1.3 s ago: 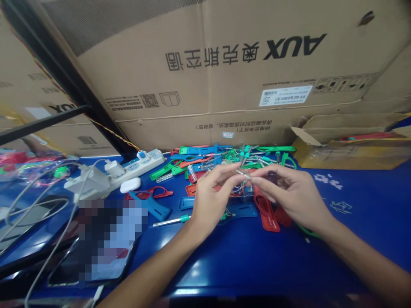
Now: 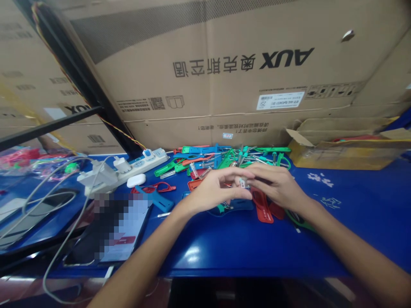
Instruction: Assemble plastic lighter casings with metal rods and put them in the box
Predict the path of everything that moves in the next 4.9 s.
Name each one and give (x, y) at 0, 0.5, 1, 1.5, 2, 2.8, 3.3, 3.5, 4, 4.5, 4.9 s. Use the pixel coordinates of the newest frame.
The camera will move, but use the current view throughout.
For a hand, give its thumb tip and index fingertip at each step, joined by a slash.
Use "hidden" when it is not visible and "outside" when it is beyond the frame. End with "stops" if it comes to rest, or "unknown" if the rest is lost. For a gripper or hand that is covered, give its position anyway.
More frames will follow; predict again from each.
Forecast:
clear lighter fuel tank: (253, 183) (251, 179) (255, 177) (246, 203) (243, 219) (248, 190) (248, 230) (247, 237) stops
blue casing half with metal rod: (227, 207) (227, 207) (227, 207) (223, 208) (224, 215) (226, 216) (228, 237) (226, 239) (225, 236) stops
left hand: (253, 196)/(256, 178) (250, 191)/(255, 175) (245, 191)/(243, 175) (222, 199)/(225, 202) (220, 206)/(221, 209) (220, 211)/(218, 217) (222, 234)/(229, 233) (220, 235)/(228, 238) (223, 240)/(225, 243) stops
right hand: (247, 181)/(238, 181) (246, 182)/(237, 178) (248, 181)/(241, 174) (245, 210)/(239, 207) (243, 223)/(236, 219) (246, 199)/(235, 190) (245, 234)/(241, 225) (242, 239)/(238, 232) stops

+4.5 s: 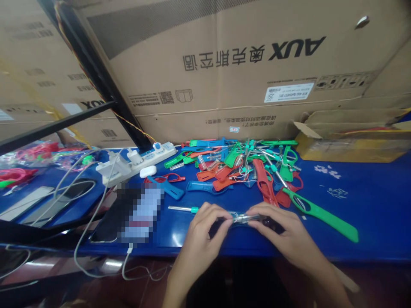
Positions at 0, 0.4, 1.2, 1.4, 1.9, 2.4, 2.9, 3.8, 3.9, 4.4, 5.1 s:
right hand: (251, 223)/(248, 219) (251, 223)/(248, 218) (251, 223)/(247, 220) (251, 223)/(247, 219) (252, 224)/(248, 220) (252, 223)/(246, 220) (251, 224)/(244, 220) (249, 225)/(243, 222) (249, 226)/(243, 222) (250, 227)/(241, 225) (250, 225)/(244, 221)

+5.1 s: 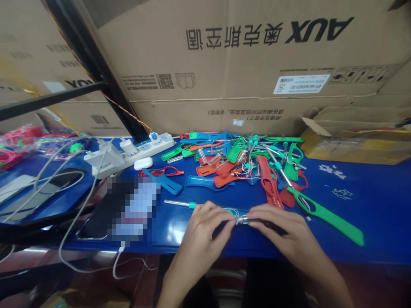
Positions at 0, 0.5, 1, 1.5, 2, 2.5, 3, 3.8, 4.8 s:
clear lighter fuel tank: (250, 222) (248, 223) (253, 211) (251, 212) (253, 210) (251, 212) (255, 211) (253, 214) (256, 213)
left hand: (233, 221)/(239, 225) (233, 223)/(239, 229) (225, 211)/(231, 202) (235, 220)/(229, 205) (236, 220)/(229, 207) (222, 208)/(225, 207) (241, 227)/(233, 210) (238, 223)/(240, 210) (242, 228)/(236, 212)
right hand: (254, 225)/(247, 221) (253, 226)/(241, 222) (254, 213)/(248, 207) (252, 212)/(246, 208) (256, 211)/(247, 206) (256, 214)/(246, 209) (262, 214)/(246, 216) (251, 222)/(241, 215) (245, 239)/(241, 212)

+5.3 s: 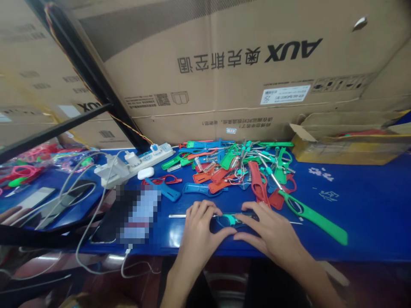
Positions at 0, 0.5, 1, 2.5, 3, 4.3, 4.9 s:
blue casing cover half: (202, 189) (202, 189) (202, 189) (232, 246) (241, 211) (240, 217) (239, 216)
left hand: (233, 230)/(221, 219) (233, 227)/(224, 212) (185, 192)/(186, 185) (203, 253)/(199, 221) (219, 214)/(223, 211) (212, 210)/(220, 210) (214, 211)/(222, 207)
right hand: (238, 236)/(237, 218) (237, 231)/(238, 215) (246, 220)/(241, 201) (253, 258)/(244, 237) (271, 221)/(265, 207) (253, 223)/(247, 210) (254, 220)/(246, 210)

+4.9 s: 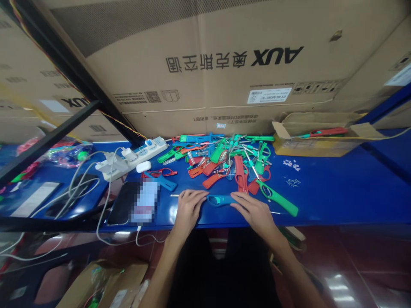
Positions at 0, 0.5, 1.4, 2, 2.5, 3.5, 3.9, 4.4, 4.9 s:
blue casing half with metal rod: (222, 202) (222, 203) (221, 204) (220, 206) (219, 210) (219, 208) (218, 208) stops
blue casing cover half: (224, 199) (224, 200) (223, 201) (222, 203) (221, 207) (221, 206) stops
left hand: (204, 197)/(210, 194) (201, 198)/(213, 191) (208, 200)/(211, 198) (211, 208)/(211, 197) (211, 212)/(210, 202) (207, 201)/(212, 199) (209, 201)/(209, 194) (203, 198)/(207, 199) (201, 203)/(204, 200)
right hand: (234, 203)/(229, 195) (234, 205)/(230, 197) (234, 205)/(229, 196) (234, 207)/(231, 199) (234, 210)/(232, 203) (233, 209)/(231, 201) stops

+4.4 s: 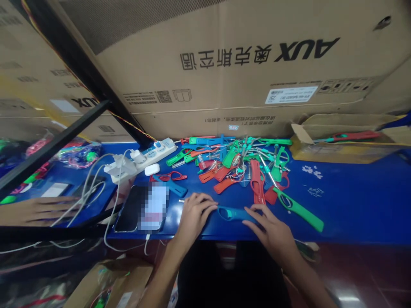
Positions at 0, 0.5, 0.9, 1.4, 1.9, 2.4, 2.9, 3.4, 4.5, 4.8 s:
blue casing cover half: (234, 213) (233, 214) (250, 203) (259, 200) (259, 201) (255, 203) (235, 208) (234, 212) stops
left hand: (216, 206)/(219, 206) (214, 211)/(216, 207) (214, 212)/(215, 206) (223, 219)/(227, 210) (224, 219)/(224, 210) (224, 219)/(224, 209) (217, 212)/(218, 198) (216, 211)/(219, 208) (214, 209)/(216, 206) (213, 208)/(216, 206)
right hand: (247, 219)/(244, 210) (245, 218)/(244, 209) (259, 214)/(260, 203) (263, 213)/(266, 205) (263, 213)/(265, 206) (261, 214)/(263, 206) (247, 214)/(245, 202) (246, 217)/(245, 206) (246, 215)/(243, 204) (245, 216)/(242, 204)

